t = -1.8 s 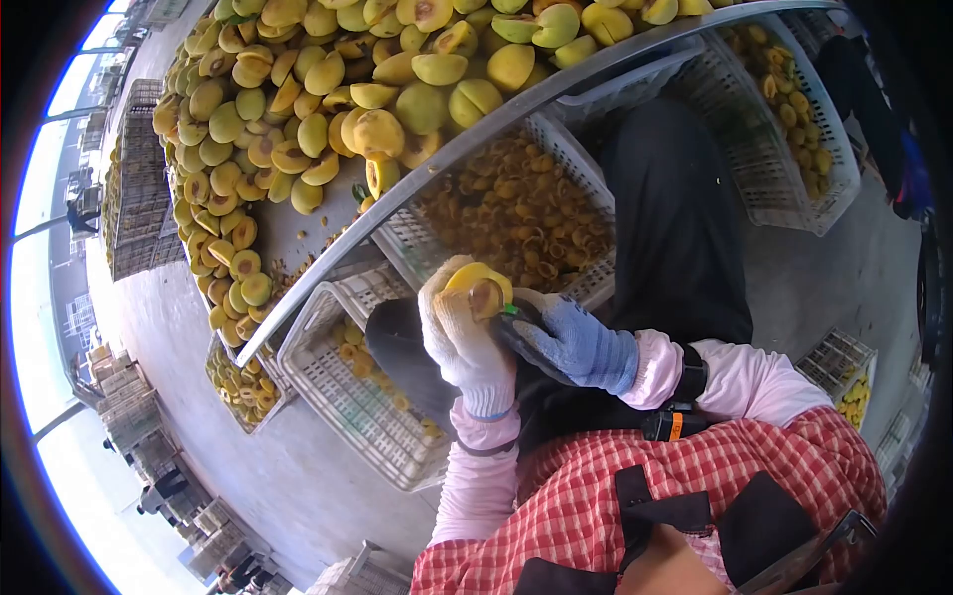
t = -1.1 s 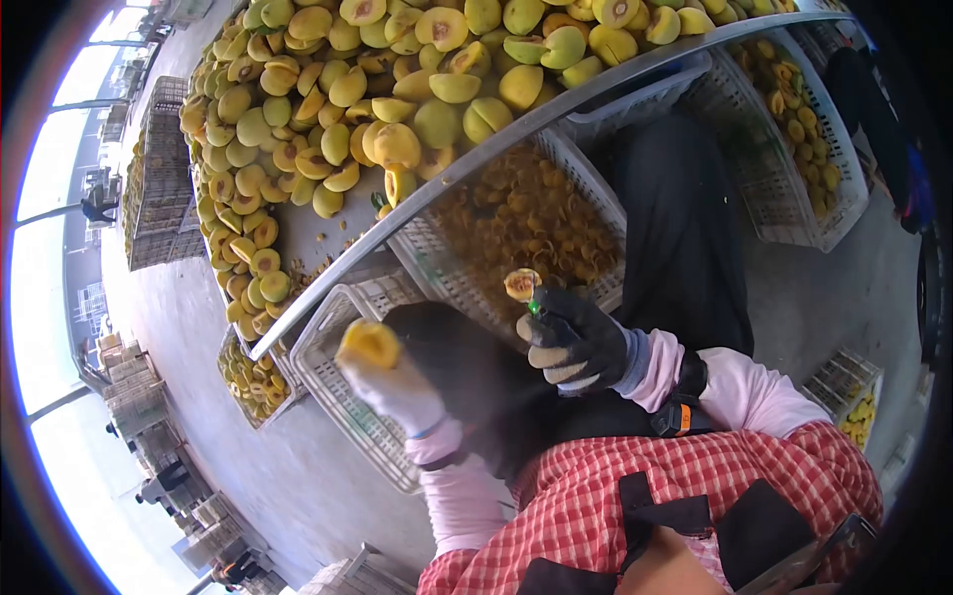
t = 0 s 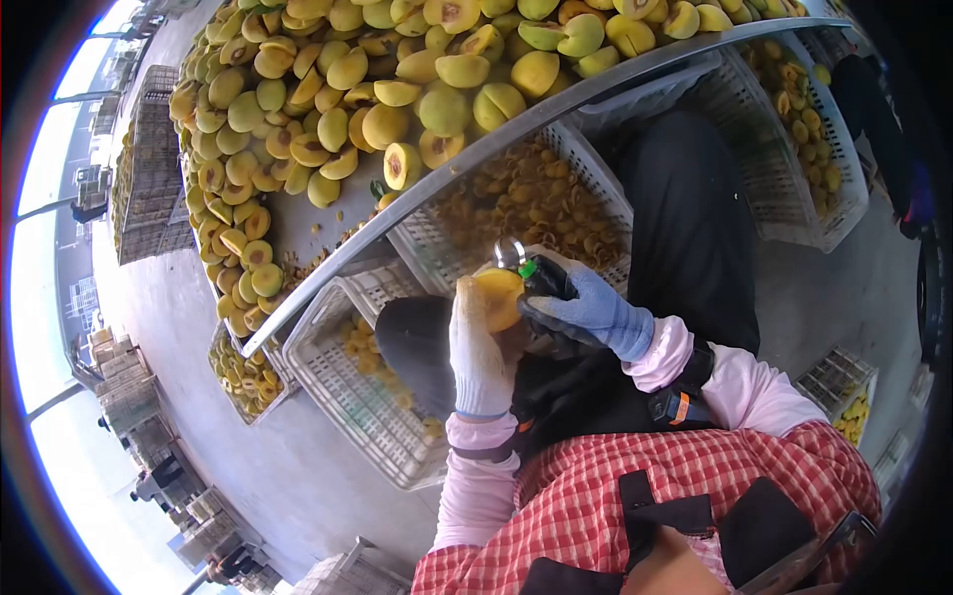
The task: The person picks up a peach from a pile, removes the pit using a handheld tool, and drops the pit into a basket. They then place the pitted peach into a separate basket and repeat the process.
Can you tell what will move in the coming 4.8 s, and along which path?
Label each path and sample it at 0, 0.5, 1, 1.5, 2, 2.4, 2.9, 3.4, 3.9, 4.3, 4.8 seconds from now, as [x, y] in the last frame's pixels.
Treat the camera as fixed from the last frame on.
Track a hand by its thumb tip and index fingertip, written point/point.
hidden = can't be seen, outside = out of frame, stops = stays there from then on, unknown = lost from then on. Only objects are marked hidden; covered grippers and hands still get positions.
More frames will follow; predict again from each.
green-collared pitting tool: [527, 269] [520, 333] [534, 333] [538, 315] [536, 319] [555, 308] [537, 283] [559, 217] [534, 261] [531, 313] [541, 319]
yellow peach half: [496, 297] [488, 317] [514, 313] [528, 295] [532, 299] [491, 308] hidden hidden hidden hidden hidden
yellow peach half: [401, 165] [401, 165] [401, 165] [401, 165] [401, 165] [401, 165] [401, 165] [424, 184] [497, 283] [503, 291] [519, 301]
peach pit: hidden [494, 322] [510, 315] [525, 308] [536, 294] [545, 282] hidden hidden hidden hidden hidden
left hand: [458, 287]/[492, 269] [451, 331]/[466, 299] [484, 311]/[492, 285] [495, 293]/[517, 277] [508, 281]/[521, 273] [449, 296]/[488, 291] [365, 329]/[348, 328] [466, 204]/[411, 157] [454, 283]/[481, 256] [456, 300]/[485, 278] [483, 294]/[506, 284]
right hand: [523, 304]/[510, 272] [519, 353]/[525, 325] [534, 342]/[523, 352] [549, 318]/[555, 360] [547, 319]/[557, 362] [564, 287]/[565, 336] [547, 279]/[541, 325] [563, 231]/[545, 262] [521, 287]/[521, 269] [529, 329]/[531, 307] [543, 337]/[533, 318]

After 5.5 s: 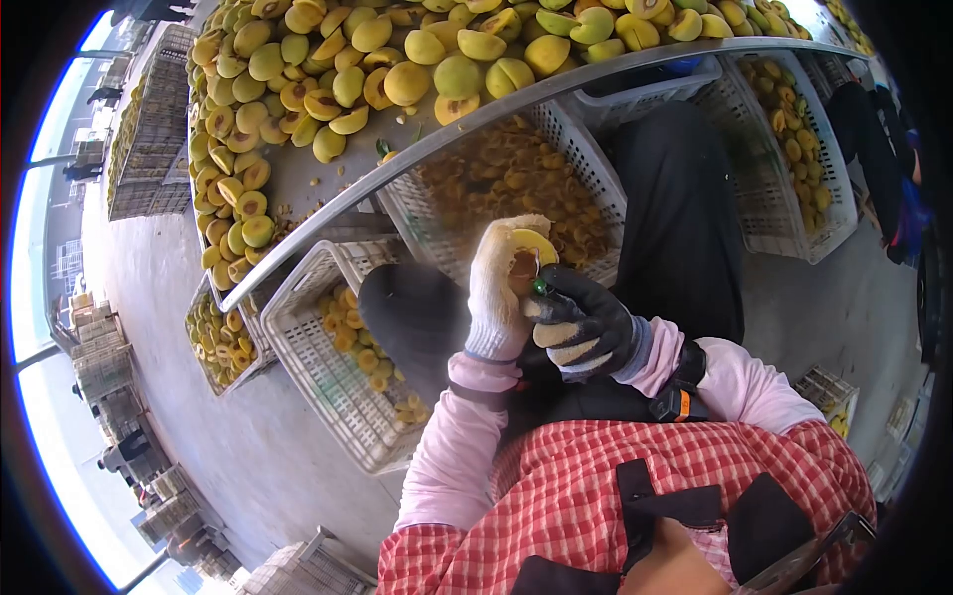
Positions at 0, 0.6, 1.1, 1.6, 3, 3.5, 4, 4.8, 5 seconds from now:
green-collared pitting tool: [539, 284] [559, 249] [546, 242] [509, 280] [519, 244] [552, 215] [518, 291] [529, 305] [530, 313]
yellow peach half: [529, 254] [495, 272] [341, 314] [497, 251] hidden hidden hidden hidden hidden
yellow-green peach half: [328, 143] [328, 143] [328, 143] [328, 143] [323, 168] [408, 203] [489, 265] [512, 275] [521, 273]
left hand: [506, 238]/[536, 226] [439, 253]/[505, 242] [300, 309]/[329, 291] [476, 251]/[494, 231] [338, 174]/[305, 154] [404, 194]/[400, 174] [436, 262]/[479, 238] [474, 266]/[503, 247] [480, 254]/[529, 251]
right hand: [547, 273]/[549, 309] [569, 238]/[578, 272] [541, 253]/[532, 275] [506, 302]/[494, 252] [512, 252]/[504, 250] [543, 234]/[526, 228] [511, 309]/[511, 290] [527, 311]/[524, 350] [541, 296]/[553, 346]

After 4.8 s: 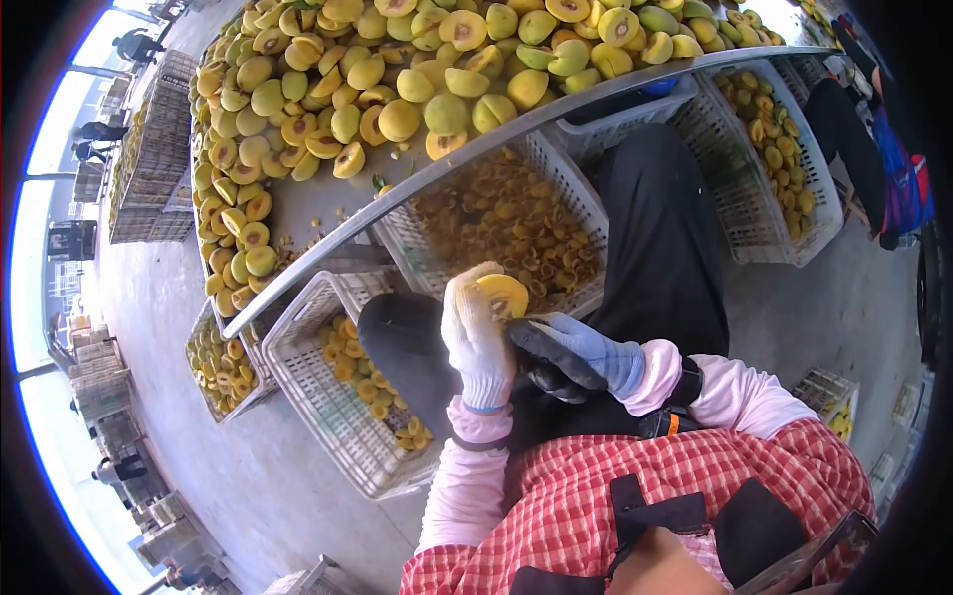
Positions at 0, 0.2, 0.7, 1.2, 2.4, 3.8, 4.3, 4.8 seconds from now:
green-collared pitting tool: [517, 323] [518, 330] [518, 318] [530, 288] [496, 280] [531, 301] [543, 262] [531, 308]
yellow-green peach half: [500, 296] [508, 295] [511, 282] [367, 358] hidden hidden hidden hidden
yellow peach half: [348, 159] [348, 159] [348, 159] [348, 159] [472, 267] [514, 277] [504, 294] [503, 287]
left hand: [464, 288]/[491, 271] [470, 278]/[516, 274] [490, 265]/[508, 265] [335, 367]/[355, 344] [431, 258]/[466, 245] [480, 258]/[511, 255] [477, 271]/[500, 270] [472, 286]/[482, 269]
right hand: [515, 329]/[514, 365] [528, 315]/[539, 359] [525, 304]/[542, 335] [541, 279]/[547, 315] [496, 290]/[494, 277] [530, 319]/[520, 313] [530, 288]/[539, 265] [532, 326]/[524, 296]

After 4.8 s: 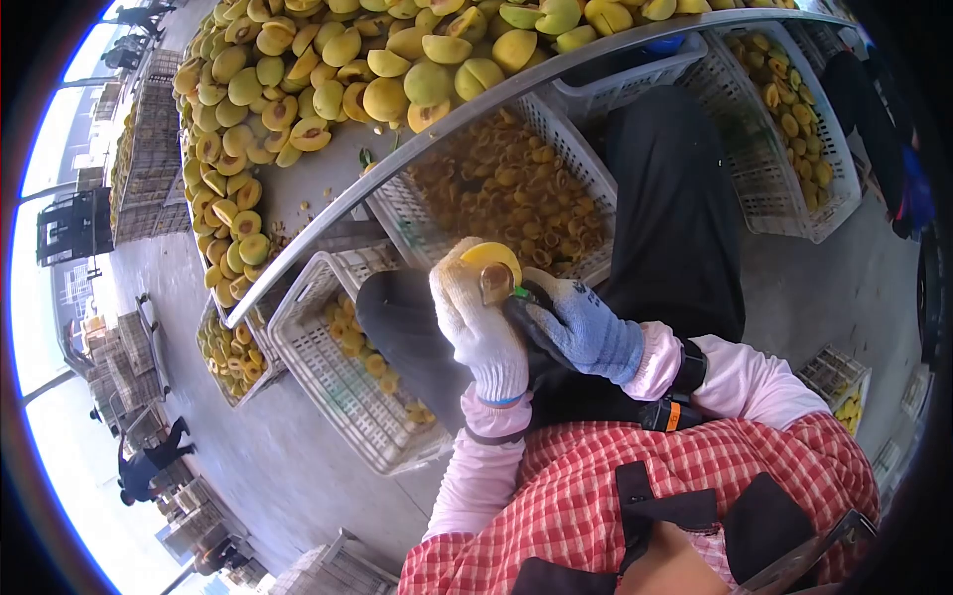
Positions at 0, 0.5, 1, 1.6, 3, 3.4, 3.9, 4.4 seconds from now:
green-collared pitting tool: [520, 293] [515, 292] [529, 276] [512, 238] [529, 273] [523, 277] [525, 301] [531, 272]
yellow peach half: [490, 269] [504, 276] [413, 313] hidden hidden hidden hidden hidden
yellow peach half: [384, 98] [384, 98] [384, 98] [372, 82] [495, 254] [503, 256] [521, 268] [366, 336]
peach pit: hidden hidden hidden hidden [505, 260] [505, 264] [512, 283] [513, 253]
left hand: [454, 272]/[468, 251] [472, 243]/[500, 234] [371, 306]/[406, 280] [387, 109]/[372, 77] [465, 256]/[477, 244] [477, 229]/[498, 223] [478, 245]/[528, 232] [334, 333]/[351, 308]
right hand: [520, 313]/[513, 280] [526, 293]/[520, 335] [540, 266]/[547, 307] [528, 237]/[523, 287] [527, 295]/[520, 268] [515, 288]/[513, 314] [533, 286]/[548, 329] [540, 260]/[550, 309]

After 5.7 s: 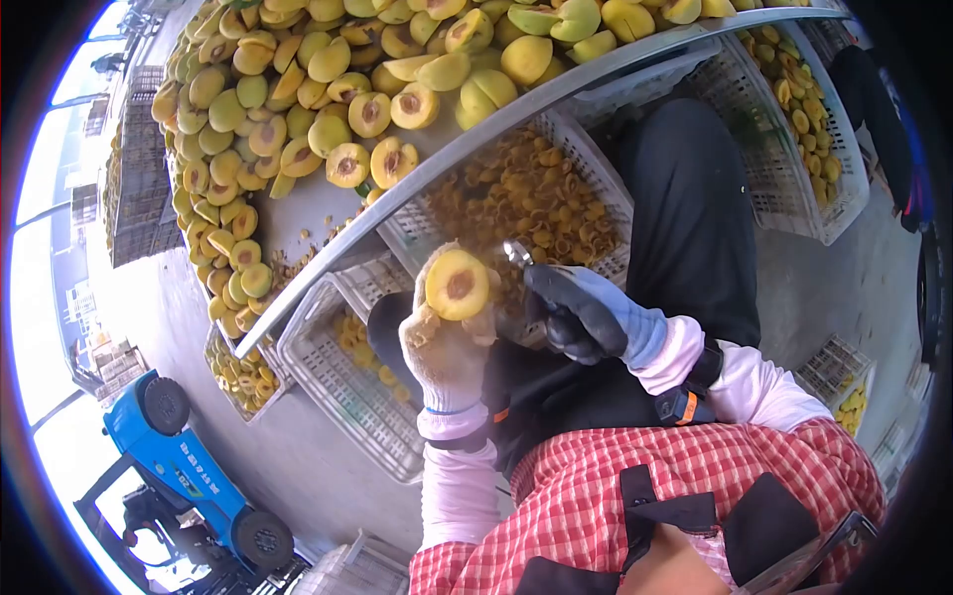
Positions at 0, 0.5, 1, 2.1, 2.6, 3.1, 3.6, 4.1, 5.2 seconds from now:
green-collared pitting tool: [527, 265] [527, 327] [552, 334] [523, 243] [537, 262] [540, 331] [542, 340] [552, 345] [531, 312]
greenish peach half: [457, 284] [500, 301] [542, 296] hidden hidden hidden hidden hidden hidden
orange-yellow peach half: [393, 161] [393, 161] [393, 161] [481, 228] [496, 299] [518, 318] [512, 321] [527, 325] hidden
left hand: [420, 303]/[453, 250] [465, 303]/[494, 276] [503, 288]/[547, 282] [484, 211]/[477, 200] [481, 297]/[483, 266] [492, 319]/[506, 298] [470, 324]/[486, 289] [486, 314]/[514, 293] [336, 250]/[320, 251]
right hand: [531, 273]/[530, 318] [518, 345]/[513, 329] [558, 315]/[579, 363] [546, 238]/[534, 301] [526, 299]/[521, 267] [524, 353]/[527, 324] [536, 363]/[541, 338] [542, 366]/[536, 351] [539, 308]/[544, 358]

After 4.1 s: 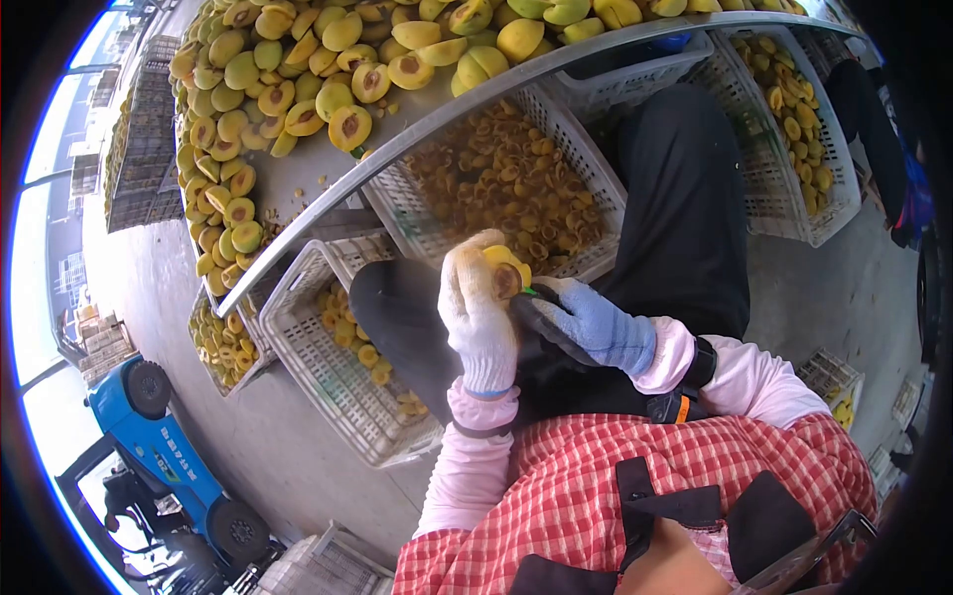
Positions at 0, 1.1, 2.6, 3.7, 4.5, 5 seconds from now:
green-collared pitting tool: [529, 293] [510, 263] [534, 268] [545, 270] [515, 219] [510, 231]
yellow peach half: [350, 126] [350, 126] [505, 247] [340, 322] hidden hidden
yellow peach half: hidden hidden hidden hidden [317, 121] [469, 222]
left hand: [463, 253]/[494, 239] [326, 187]/[311, 191] [471, 229]/[495, 215] [313, 332]/[333, 305] [349, 131]/[305, 125] [441, 207]/[457, 179]
right hand: [517, 311]/[513, 302] [518, 260]/[521, 311] [528, 293]/[521, 280] [554, 259]/[554, 307] [523, 223]/[526, 259] [500, 240]/[498, 261]

